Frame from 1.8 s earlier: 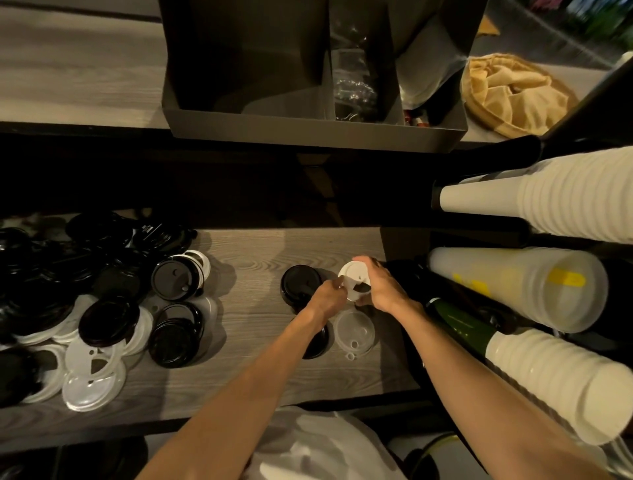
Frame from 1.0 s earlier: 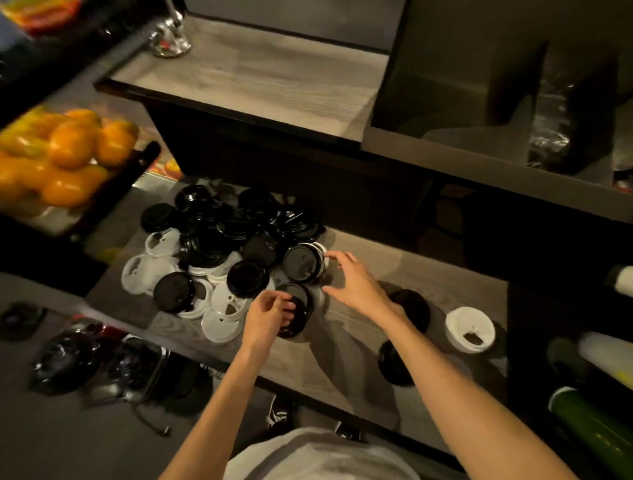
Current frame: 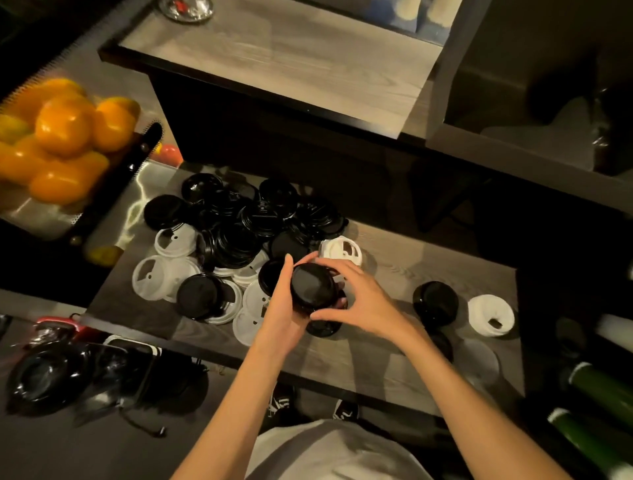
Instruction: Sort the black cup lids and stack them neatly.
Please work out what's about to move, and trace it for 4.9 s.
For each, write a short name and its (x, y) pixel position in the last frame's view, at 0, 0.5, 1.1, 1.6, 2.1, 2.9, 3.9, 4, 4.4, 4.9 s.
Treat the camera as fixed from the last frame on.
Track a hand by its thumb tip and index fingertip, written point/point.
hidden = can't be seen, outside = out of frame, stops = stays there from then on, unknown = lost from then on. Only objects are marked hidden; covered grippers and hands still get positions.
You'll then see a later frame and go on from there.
black cup lid: (313, 285) (264, 293) (322, 301) hidden hidden hidden hidden hidden hidden hidden
stack of black lids: (323, 326) (321, 306) (366, 279) (402, 304) (401, 303) (383, 341) (393, 365) (394, 366) (394, 354) (439, 336)
black cup lid: hidden hidden hidden hidden (463, 274) (434, 345) (428, 350) (427, 350) (427, 350) (428, 355)
left hand: (290, 257)/(317, 257) (241, 269)/(272, 267) (309, 271)/(335, 272) (376, 273)/(402, 274) (385, 275)/(405, 267) (381, 313)/(390, 320) (393, 338)/(406, 341) (394, 339)/(407, 342) (389, 326)/(406, 329) (404, 297)/(439, 304)
right hand: (312, 314)/(318, 260) (318, 324)/(336, 283) (378, 279)/(378, 257) (402, 331)/(402, 269) (450, 299)/(464, 251) (421, 345)/(451, 334) (423, 367)/(441, 335) (421, 367)/(439, 336) (426, 360)/(442, 329) (442, 358)/(448, 302)

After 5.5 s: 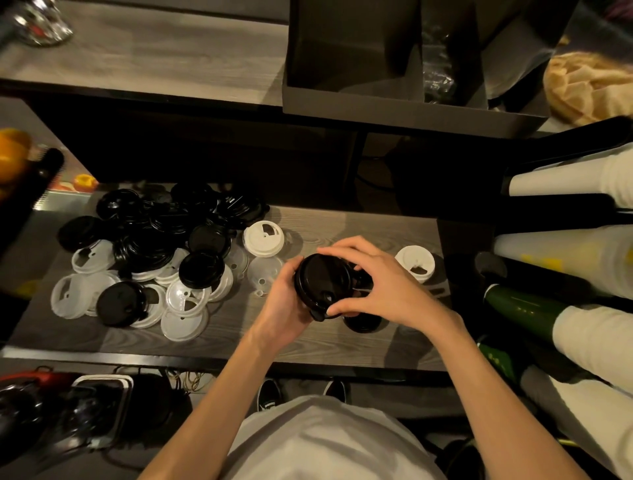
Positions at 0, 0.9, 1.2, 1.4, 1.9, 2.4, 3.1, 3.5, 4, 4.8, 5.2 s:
stack of black lids: (323, 284) (378, 243) (381, 239) (383, 233) (376, 250) (367, 255) (355, 255) stops
stack of white lids: (263, 239) (263, 239) (263, 239) (263, 239) (263, 239) (263, 239) (263, 239) (253, 235) (261, 237) (277, 255) (299, 260)
left hand: (300, 260)/(332, 263) (348, 224)/(375, 233) (355, 224)/(374, 231) (358, 217)/(375, 224) (330, 271)/(337, 263) (336, 279)/(343, 266) (268, 284)/(267, 281) (247, 285)/(246, 284) (248, 279)/(249, 279) (245, 242)/(276, 240) (277, 251)/(297, 246)
right hand: (326, 311)/(319, 249) (371, 265)/(379, 218) (376, 259)/(380, 221) (376, 252)/(380, 216) (363, 269)/(374, 236) (362, 277)/(358, 239) (295, 257)/(290, 228) (249, 257)/(258, 219) (254, 254)/(269, 220) (272, 284)/(270, 225) (293, 296)/(287, 228)

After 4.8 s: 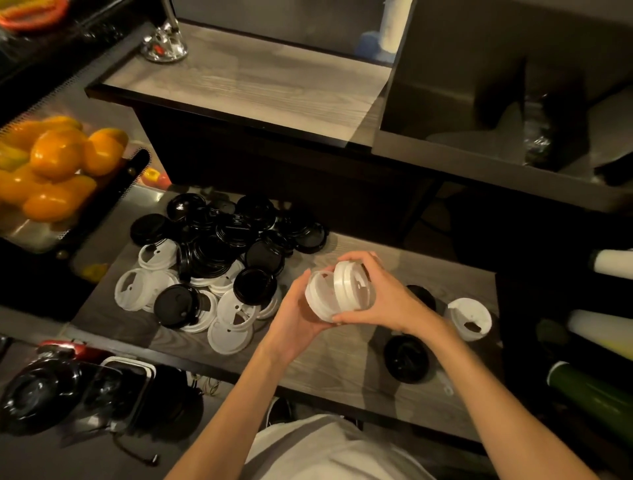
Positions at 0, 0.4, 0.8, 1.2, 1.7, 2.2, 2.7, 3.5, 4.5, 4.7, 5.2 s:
stack of white lids: (338, 291) (362, 302) (375, 306) (381, 310) (385, 308) (394, 311) (386, 307) (433, 299) (495, 309) (485, 311) (475, 317)
left hand: (310, 273)/(339, 275) (343, 289)/(358, 285) (363, 296)/(373, 289) (373, 324)/(377, 292) (383, 327)/(372, 292) (380, 290)/(387, 271) (373, 293)/(384, 272) (407, 301)/(412, 267) (489, 312)/(473, 310) (475, 309)/(459, 301) (466, 318)/(457, 307)
right hand: (334, 322)/(339, 261) (356, 341)/(359, 269) (367, 337)/(380, 268) (378, 349)/(381, 275) (383, 350)/(390, 274) (387, 346)/(397, 275) (377, 334)/(396, 271) (429, 333)/(449, 264) (480, 329)/(502, 286) (474, 330)/(494, 288) (468, 338)/(482, 296)

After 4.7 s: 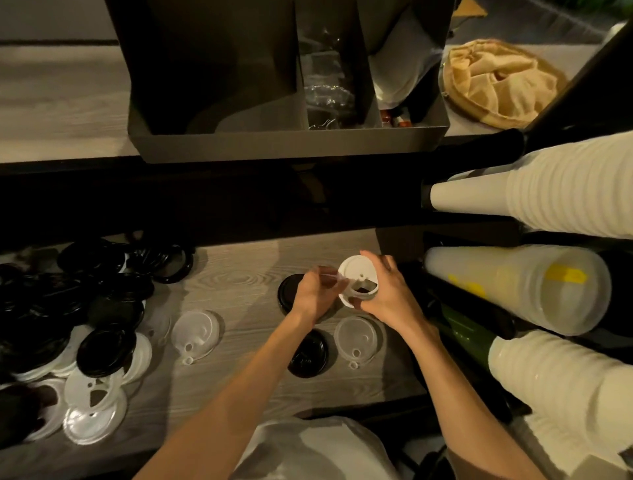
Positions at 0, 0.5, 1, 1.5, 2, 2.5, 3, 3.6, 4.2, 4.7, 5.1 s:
clear plastic lid: (195, 334) (195, 334) (195, 334) (195, 334) (195, 334) (229, 330) (246, 324) (246, 296) (227, 298) (190, 304) (182, 307)
clear plastic lid: (156, 319) (156, 319) (156, 319) (156, 319) (156, 319) (156, 319) (156, 319) (180, 323) (175, 314) (145, 324) (136, 331)
black cup lid: (106, 349) (106, 349) (106, 349) (106, 349) (106, 349) (106, 349) (146, 333) (176, 324) stops
left hand: (349, 281)/(337, 276) (349, 289)/(340, 280) (343, 292)/(336, 277) (218, 335)/(219, 329) (156, 381)/(160, 376) (173, 366)/(171, 366) (187, 353)/(174, 319) (209, 333)/(175, 305) (220, 330)/(189, 295) (156, 293)/(194, 282) (140, 294)/(178, 270)
right hand: (354, 301)/(361, 252) (358, 307)/(360, 260) (356, 301)/(363, 257) (259, 317)/(253, 281) (173, 359)/(148, 317) (213, 351)/(197, 316) (230, 340)/(237, 294) (239, 313)/(241, 270) (212, 318)/(228, 276) (170, 326)/(183, 278) (163, 337)/(160, 278)

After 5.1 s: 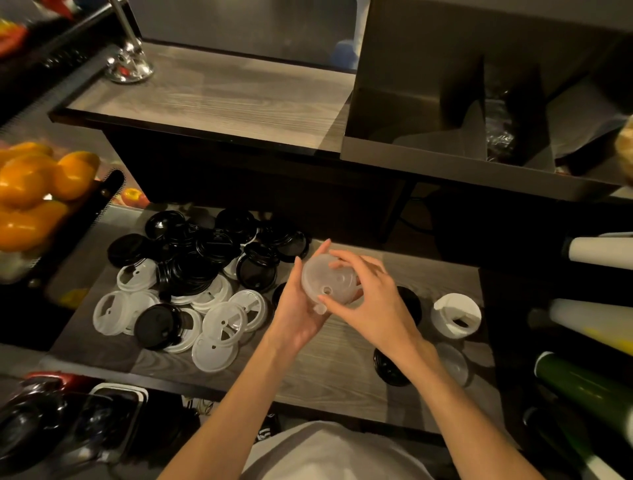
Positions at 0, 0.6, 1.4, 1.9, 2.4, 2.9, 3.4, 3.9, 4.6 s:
clear plastic lid: (328, 280) (351, 297) (458, 366) (454, 368) (451, 368) (449, 362) stops
clear plastic lid: (326, 282) (350, 299) (460, 366) (456, 368) (453, 368) hidden hidden hidden hidden
left hand: (300, 259)/(329, 249) (327, 267)/(360, 263) (423, 365)/(433, 367) (430, 376)/(436, 366) (436, 381)/(437, 370) (326, 345)/(341, 332) (242, 308)/(253, 306) (236, 280)/(248, 279) (224, 252)/(251, 260)
right hand: (322, 297)/(333, 249) (345, 321)/(356, 265) (452, 388)/(468, 349) (447, 388)/(463, 349) (445, 390)/(466, 351) (376, 325)/(380, 306) (256, 268)/(273, 239) (249, 265)/(273, 240) (243, 280)/(248, 237)

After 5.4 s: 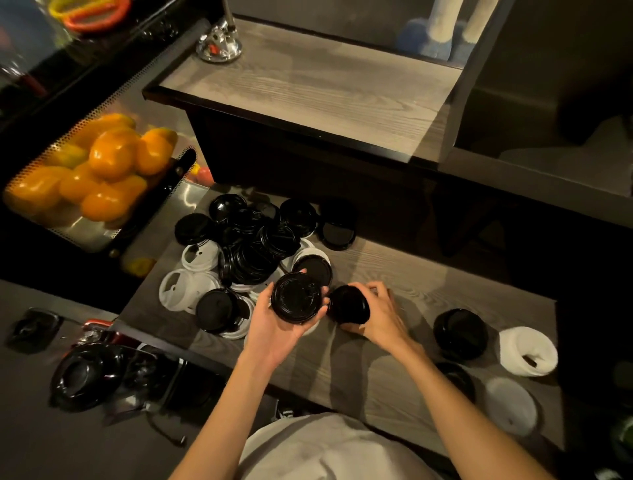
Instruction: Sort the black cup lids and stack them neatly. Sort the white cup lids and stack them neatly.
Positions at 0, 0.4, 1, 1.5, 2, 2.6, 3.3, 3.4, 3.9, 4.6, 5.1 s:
black cup lid: (348, 305) (355, 298) (336, 321) (311, 316) (240, 317) (226, 312) (228, 313) (229, 312) (269, 303) (330, 316) (351, 326)
black cup lid: (297, 297) (310, 308) (334, 322) (309, 318) (241, 319) (227, 315) (229, 316) (230, 315) hidden hidden hidden
bunch of black lids: (249, 261) (249, 261) (249, 261) (249, 261) (249, 261) (245, 260) (241, 253) (249, 241) (291, 281) (372, 294) (396, 305)
left hand: (277, 285)/(304, 284) (291, 290)/(316, 282) (317, 307)/(342, 290) (297, 307)/(317, 290) (232, 291)/(250, 290) (221, 290)/(236, 285) (221, 291)/(238, 287) (222, 288)/(240, 285) (260, 271)/(295, 272) (348, 297)/(358, 285) (373, 315)/(373, 286)
right hand: (344, 327)/(350, 286) (347, 327)/(358, 271) (326, 351)/(351, 295) (302, 345)/(324, 292) (260, 282)/(264, 240) (259, 280)/(240, 237) (240, 278)/(240, 232) (245, 267)/(246, 219) (277, 315)/(280, 250) (358, 324)/(367, 264) (380, 331)/(389, 276)

